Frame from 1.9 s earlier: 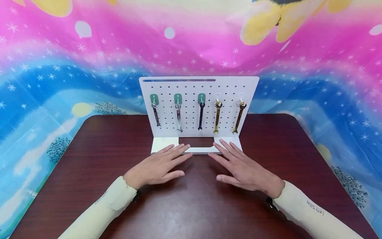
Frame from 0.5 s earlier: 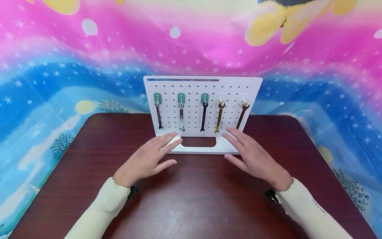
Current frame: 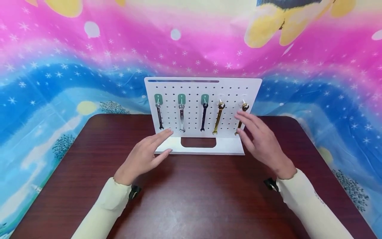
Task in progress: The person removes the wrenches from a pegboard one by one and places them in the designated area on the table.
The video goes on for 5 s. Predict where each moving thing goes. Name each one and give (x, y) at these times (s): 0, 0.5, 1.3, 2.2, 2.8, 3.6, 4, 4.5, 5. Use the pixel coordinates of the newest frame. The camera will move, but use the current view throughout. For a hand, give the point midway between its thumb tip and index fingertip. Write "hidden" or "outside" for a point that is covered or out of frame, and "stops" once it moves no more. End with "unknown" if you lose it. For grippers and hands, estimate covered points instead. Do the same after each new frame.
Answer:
small silver wrench: (160, 117) (160, 117) (160, 117) (161, 117) (161, 120) (160, 121) (158, 120) (159, 126) (149, 138)
left hand: (173, 142) (163, 136) (161, 119) (164, 118) (164, 118) (163, 119) (161, 118) (160, 127) (151, 136)
right hand: (239, 123) (251, 101) (261, 81) stops

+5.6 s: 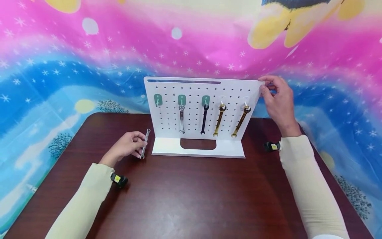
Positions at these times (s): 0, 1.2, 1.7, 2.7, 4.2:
left hand: (147, 143) (147, 143) (150, 141) (185, 126) (186, 128)

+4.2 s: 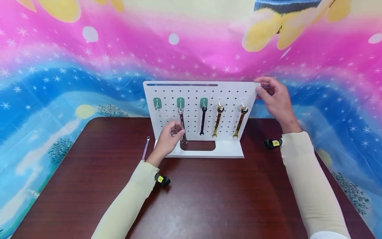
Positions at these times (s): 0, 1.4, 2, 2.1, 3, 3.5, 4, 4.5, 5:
large silver wrench: (182, 126) (182, 131) (182, 133) (182, 133) (182, 131) (174, 138) (155, 143) (144, 145) (139, 147)
left hand: (186, 129) (185, 134) (185, 134) (185, 134) (184, 132) (176, 138) (157, 144) (146, 146) (141, 147)

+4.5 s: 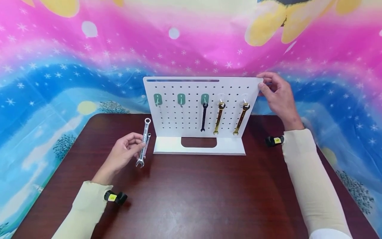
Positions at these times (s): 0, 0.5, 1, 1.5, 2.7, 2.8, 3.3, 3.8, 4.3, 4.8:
left hand: (147, 143) (142, 144) (139, 142) (139, 143) (140, 145) (140, 145) (141, 145) (150, 138) (178, 133) (195, 128)

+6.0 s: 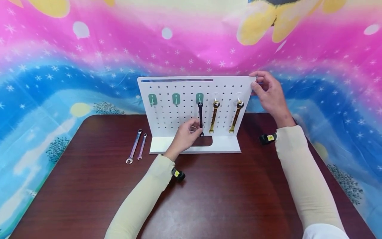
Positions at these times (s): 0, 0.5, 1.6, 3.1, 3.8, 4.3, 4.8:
purple wrench: (201, 119) (200, 121) (203, 124) (197, 126) (162, 142) (137, 138) (124, 141)
left hand: (204, 128) (204, 130) (208, 129) (202, 130) (166, 147) (141, 142) (126, 142)

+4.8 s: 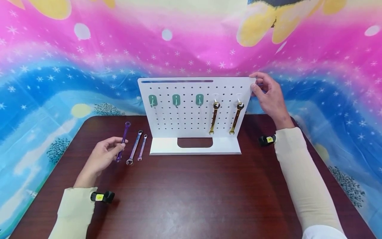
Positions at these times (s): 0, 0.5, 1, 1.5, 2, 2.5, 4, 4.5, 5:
purple wrench: (124, 141) (121, 147) (124, 150) stops
left hand: (126, 143) (125, 149) (126, 153) (126, 153) (126, 152) (126, 152) (163, 145) (194, 140) (210, 132)

